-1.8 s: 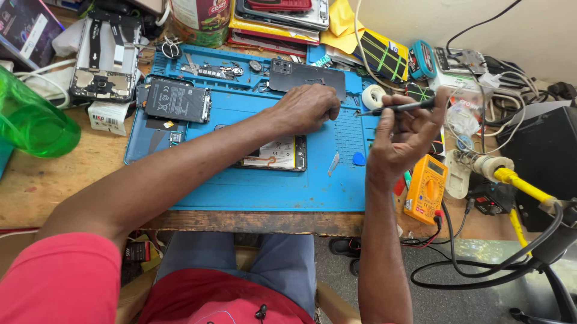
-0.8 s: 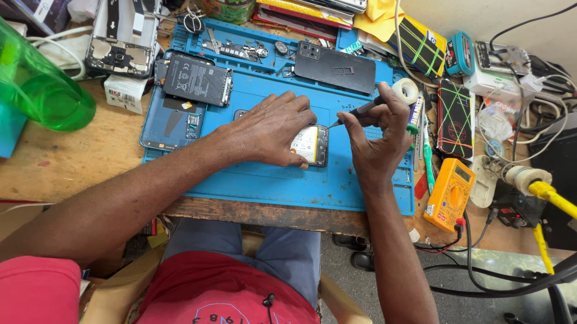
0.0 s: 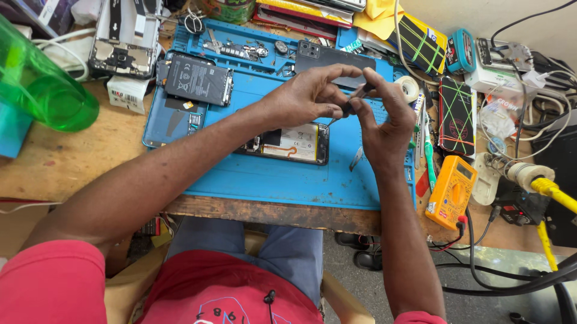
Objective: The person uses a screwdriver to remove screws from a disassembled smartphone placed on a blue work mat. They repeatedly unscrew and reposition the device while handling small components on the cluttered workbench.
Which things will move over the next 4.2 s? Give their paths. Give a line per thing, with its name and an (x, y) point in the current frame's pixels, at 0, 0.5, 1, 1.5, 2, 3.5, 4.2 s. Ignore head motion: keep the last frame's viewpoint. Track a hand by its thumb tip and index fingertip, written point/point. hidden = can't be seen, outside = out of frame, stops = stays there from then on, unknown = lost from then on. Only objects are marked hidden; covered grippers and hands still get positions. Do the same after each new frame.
black precision screwdriver: (350, 105) (350, 105) (352, 104) (354, 105) (404, 89) (352, 103) (348, 105)
left hand: (347, 119)/(359, 73) (349, 127)/(359, 79) (348, 126)/(360, 82) (318, 128)/(323, 126) (328, 124)/(324, 124) (324, 116)/(334, 104) (328, 113)/(337, 99)
right hand: (352, 101)/(371, 69) (347, 107)/(372, 73) (347, 111)/(371, 73) (346, 114)/(379, 70) (391, 95)/(453, 66) (347, 107)/(382, 73) (334, 111)/(367, 75)

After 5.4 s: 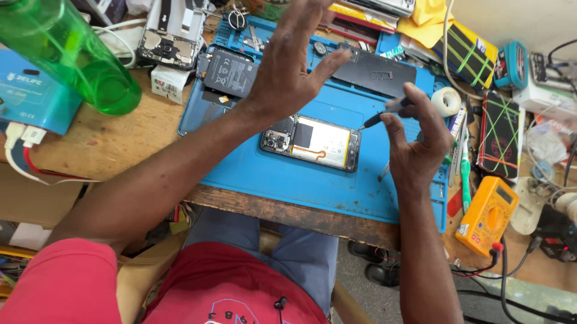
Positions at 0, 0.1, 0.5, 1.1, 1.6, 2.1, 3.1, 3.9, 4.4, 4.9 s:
black precision screwdriver: (384, 114) (386, 115) (383, 115) (379, 117) (382, 111) (399, 106) (381, 114) (376, 114) (379, 113) (406, 109)
left hand: (345, 59)/(335, 2) (341, 60)/outside (369, 74)/(384, 43) (372, 134)/(383, 98) (340, 128)/(347, 129) (346, 132)/(345, 132) (344, 128)/(344, 125) (340, 133)/(343, 131) (341, 133)/(343, 132) (348, 130)/(344, 131)
right hand: (388, 114)/(408, 88) (390, 113)/(410, 88) (383, 117)/(407, 86) (372, 125)/(402, 89) (368, 125)/(411, 81) (388, 115)/(448, 81) (371, 122)/(416, 86) (365, 123)/(405, 85) (368, 125)/(411, 84) (396, 117)/(465, 83)

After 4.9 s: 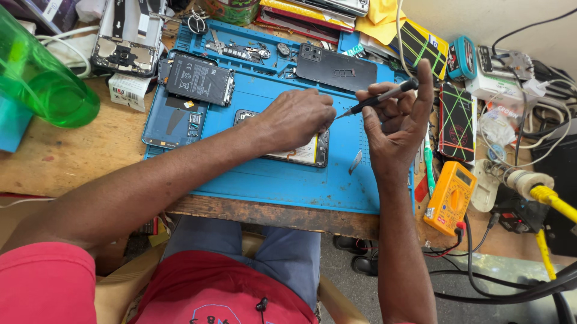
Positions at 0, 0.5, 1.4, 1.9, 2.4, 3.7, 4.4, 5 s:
black precision screwdriver: (376, 100) (411, 95) (416, 95) (416, 95) (422, 95) (401, 101) (363, 109) (395, 114)
left hand: (323, 124)/(319, 126) (320, 124)/(315, 126) (319, 125)/(314, 125) (317, 124)/(315, 125) (327, 118)/(319, 118) (339, 107)/(347, 103) (292, 161)/(308, 107) (212, 91)/(195, 1)
right hand: (367, 109)/(427, 70) (396, 100)/(473, 73) (401, 101)/(477, 75) (401, 102)/(475, 74) (404, 103)/(481, 77) (388, 104)/(451, 72) (357, 116)/(393, 89) (383, 122)/(426, 102)

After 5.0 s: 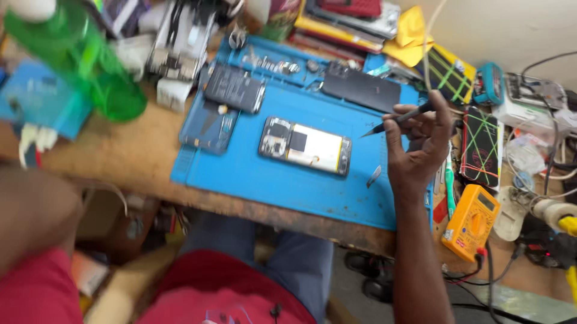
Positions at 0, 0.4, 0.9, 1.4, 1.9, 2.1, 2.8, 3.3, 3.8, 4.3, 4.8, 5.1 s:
black precision screwdriver: (397, 121) (381, 122) (388, 130) (396, 138) (416, 157) (410, 140) (400, 146) (374, 185) (361, 216) stops
opened smartphone with white battery: (305, 146) (305, 146) (305, 146) (305, 146) (305, 146) (305, 146) (305, 146) (292, 159) (297, 163) (277, 143) (317, 159) (314, 171)
left hand: (225, 98)/(213, 28) (220, 135)/(214, 65) (305, 222)/(311, 154) (295, 177)/(304, 116) (332, 179)/(355, 146) (337, 174)/(358, 142) (343, 115)/outside (263, 179)/(279, 130) (274, 175)/(285, 123) (283, 113)/(317, 124) (276, 126)/(311, 133) (300, 178)/(298, 142)
right hand: (388, 129)/(428, 109) (378, 122)/(417, 95) (447, 128)/(500, 95) (394, 128)/(439, 101) (400, 135)/(452, 97) (394, 132)/(441, 94) (399, 126)/(438, 84) (364, 187)/(376, 152) (332, 172)/(332, 148) (380, 138)/(381, 121) (337, 198)/(347, 184) (343, 191)/(349, 180)

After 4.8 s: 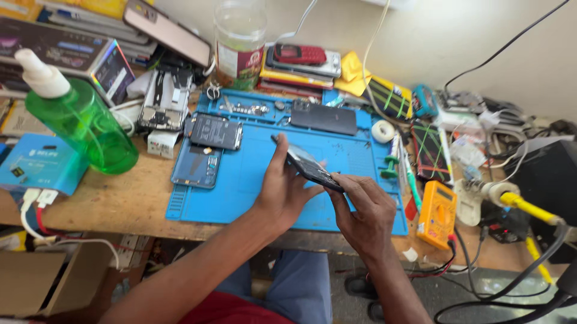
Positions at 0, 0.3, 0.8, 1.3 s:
opened smartphone with white battery: (308, 165) (308, 173) (290, 156) (302, 162)
blue plastic pry pick: (365, 174) (364, 177) (362, 181) (345, 158)
left hand: (277, 140)/(300, 149) (300, 174)/(295, 149) (284, 152)/(284, 146) (300, 158)/(304, 147)
right hand: (329, 188)/(335, 174) (333, 184)/(336, 176) (362, 190)/(368, 182) (353, 166)/(353, 151)

